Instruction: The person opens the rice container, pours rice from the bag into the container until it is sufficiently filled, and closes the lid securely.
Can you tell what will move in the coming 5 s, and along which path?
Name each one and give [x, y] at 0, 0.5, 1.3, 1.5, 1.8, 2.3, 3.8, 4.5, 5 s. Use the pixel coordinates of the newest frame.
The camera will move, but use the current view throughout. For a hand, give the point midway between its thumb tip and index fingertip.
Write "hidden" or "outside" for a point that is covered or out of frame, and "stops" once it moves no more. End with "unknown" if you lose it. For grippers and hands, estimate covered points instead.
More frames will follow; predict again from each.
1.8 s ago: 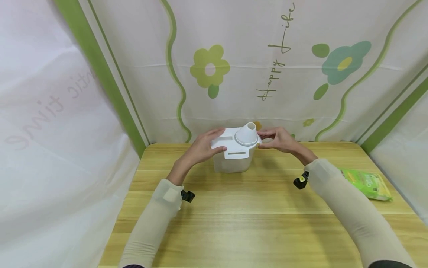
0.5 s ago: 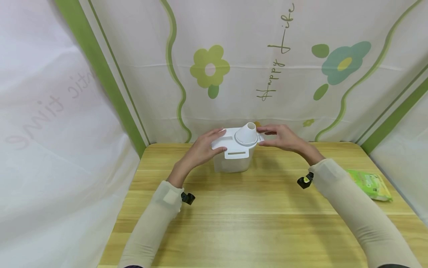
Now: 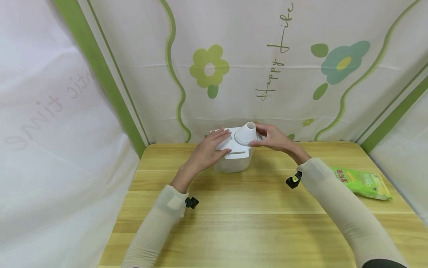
left hand: [231, 142] [230, 142] [226, 136] [226, 135] [225, 134] [221, 132] [231, 145] stops
right hand: [249, 136] [249, 137] [252, 143] [251, 145] [252, 148] [255, 144] [248, 150] [242, 153] [243, 151]

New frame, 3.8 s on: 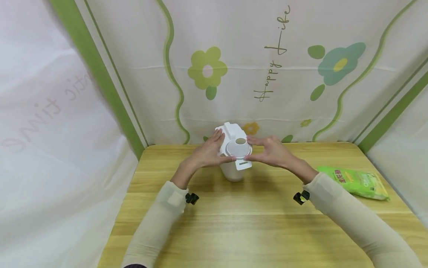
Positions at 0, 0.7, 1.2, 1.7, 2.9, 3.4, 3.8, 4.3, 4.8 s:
right hand: [246, 150] [240, 154] [242, 152] [246, 146] [247, 144] [247, 145] [247, 144] [248, 145] [251, 143]

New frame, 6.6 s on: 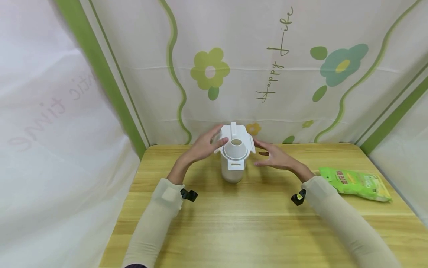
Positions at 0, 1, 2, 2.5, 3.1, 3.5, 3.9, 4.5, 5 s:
white container lid with spout: [235, 144] [236, 144] [236, 145] [236, 144] [230, 140] [219, 140] [202, 143] [185, 148] [177, 152]
left hand: [227, 131] [232, 129] [236, 130] [236, 130] [229, 125] [217, 124] [199, 126] [182, 133] [174, 139]
right hand: [253, 151] [243, 159] [237, 159] stops

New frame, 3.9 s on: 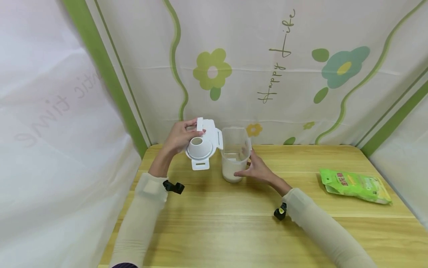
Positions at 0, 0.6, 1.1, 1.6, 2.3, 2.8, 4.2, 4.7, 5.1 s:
white container lid with spout: [203, 142] [186, 147] [178, 151] [173, 155] [171, 160] stops
left hand: [200, 126] [183, 132] [176, 138] [171, 143] [169, 149] [170, 151] [169, 142] [186, 138] [198, 140]
right hand: [239, 158] [238, 158] [239, 158] [239, 158] [238, 158] [239, 158] [241, 159] [251, 158] [258, 159]

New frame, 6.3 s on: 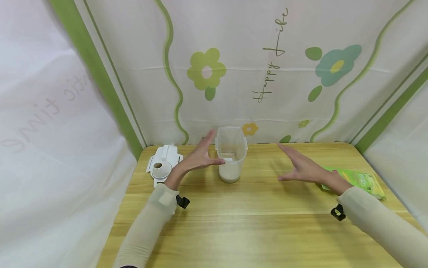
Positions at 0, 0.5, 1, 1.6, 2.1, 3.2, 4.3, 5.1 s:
right hand: [280, 161] [293, 165] [306, 170] [321, 176] [330, 177] [346, 182] [354, 185] [358, 181]

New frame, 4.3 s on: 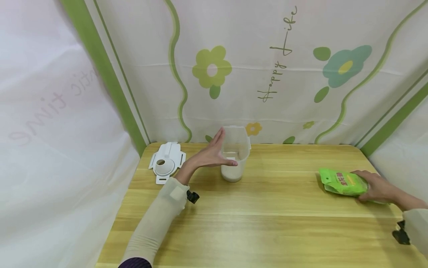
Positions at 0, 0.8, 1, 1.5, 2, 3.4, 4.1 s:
green rice bag: [353, 185] [356, 184] [357, 183] [358, 181] [354, 177] [335, 154] [322, 144]
right hand: [358, 189] [362, 185] [362, 184] [364, 182] [360, 177] [339, 154] [326, 144]

